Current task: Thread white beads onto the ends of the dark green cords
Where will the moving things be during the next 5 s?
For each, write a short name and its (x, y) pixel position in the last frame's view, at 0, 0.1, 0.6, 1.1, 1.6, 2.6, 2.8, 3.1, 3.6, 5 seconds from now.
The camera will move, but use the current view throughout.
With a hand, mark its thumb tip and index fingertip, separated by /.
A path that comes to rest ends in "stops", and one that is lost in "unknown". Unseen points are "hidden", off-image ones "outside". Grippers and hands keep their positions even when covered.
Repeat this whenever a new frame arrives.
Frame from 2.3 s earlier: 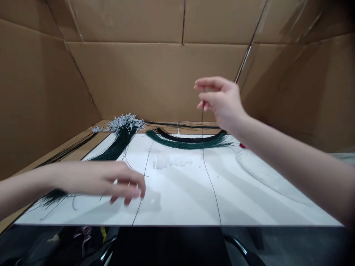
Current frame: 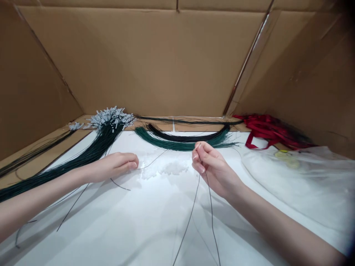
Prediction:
long dark green cord: (212, 211) (211, 210) (211, 204) (211, 203) (211, 204) (214, 222) (213, 221) (210, 219) (208, 220) (197, 218)
long dark green cord: (192, 209) (192, 208) (194, 202) (195, 202) (195, 202) (197, 220) (196, 220) (194, 218) (192, 221) (192, 220)
short thin green strand: (153, 160) (153, 160) (157, 159) (153, 146) hidden hidden hidden hidden hidden hidden
left hand: (138, 165)/(135, 170) (139, 169)/(135, 171) (143, 168)/(147, 167) (138, 135)/(138, 139) (145, 128)/(143, 122) (169, 167)/(171, 164) (169, 176)/(173, 173) (172, 184)/(172, 178) (173, 184)/(171, 184) (168, 173)/(167, 175)
right hand: (197, 145)/(199, 152) (196, 146)/(198, 152) (194, 148)/(195, 154) (194, 148)/(195, 155) (193, 148)/(195, 154) (174, 173)/(176, 171) (171, 178)/(172, 167) (169, 183)/(171, 159) (168, 186)/(167, 163) (168, 177)/(165, 189)

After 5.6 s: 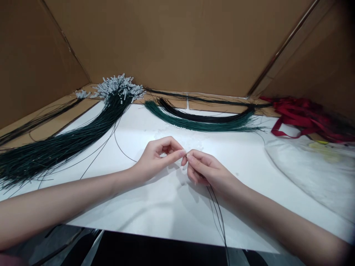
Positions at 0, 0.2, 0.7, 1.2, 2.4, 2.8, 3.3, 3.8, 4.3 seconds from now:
long dark green cord: (215, 199) (217, 200) (216, 200) (218, 201) (221, 207) (220, 199) stops
long dark green cord: (212, 201) (214, 201) (214, 201) (215, 203) (217, 207) (216, 200) stops
small white bead: hidden hidden hidden hidden hidden hidden (182, 153) (185, 155) (187, 159)
left hand: (186, 153)/(182, 155) (185, 151)/(183, 152) (183, 150)/(180, 153) (184, 151)/(181, 155) (175, 145)/(175, 146) (180, 152)/(182, 152) (178, 148)/(180, 153) (182, 157)/(187, 153) (182, 161)/(188, 155)
right hand: (186, 154)/(184, 166) (186, 154)/(185, 165) (186, 154)/(185, 164) (186, 153)/(186, 163) (188, 154)/(187, 165) (191, 155)/(189, 166) (191, 156)/(188, 167) (191, 156)/(192, 166) (191, 159)/(191, 167)

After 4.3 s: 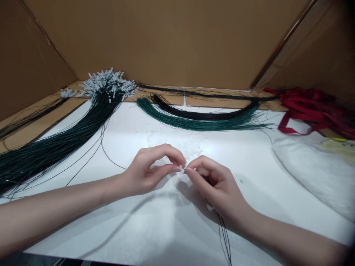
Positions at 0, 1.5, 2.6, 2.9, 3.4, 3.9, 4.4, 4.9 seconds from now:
left hand: (177, 170)/(184, 164) (182, 174)/(186, 166) (181, 176)/(185, 165) (181, 176)/(186, 166) (181, 176)/(186, 165) (180, 177)/(188, 169) stops

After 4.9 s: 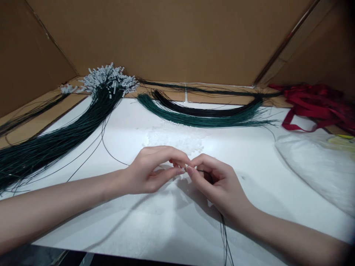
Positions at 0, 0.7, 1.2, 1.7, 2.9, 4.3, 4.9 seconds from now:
left hand: (183, 173)/(192, 166) (182, 173)/(191, 167) (183, 172)/(193, 173) (184, 173)/(191, 168) (183, 173)/(191, 167) (182, 172)/(192, 166) (182, 172)/(191, 163)

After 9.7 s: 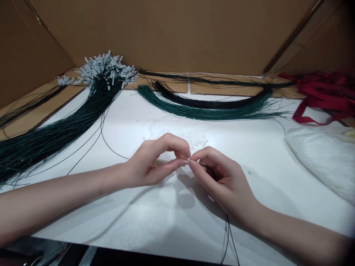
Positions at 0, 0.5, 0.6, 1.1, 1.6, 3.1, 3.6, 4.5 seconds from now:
left hand: (183, 168)/(188, 157) (185, 168)/(192, 151) (186, 170)/(192, 152) (187, 169)/(191, 150) (186, 170)/(191, 150) (187, 170)/(191, 153) (186, 170)/(191, 155) (187, 171)/(192, 157)

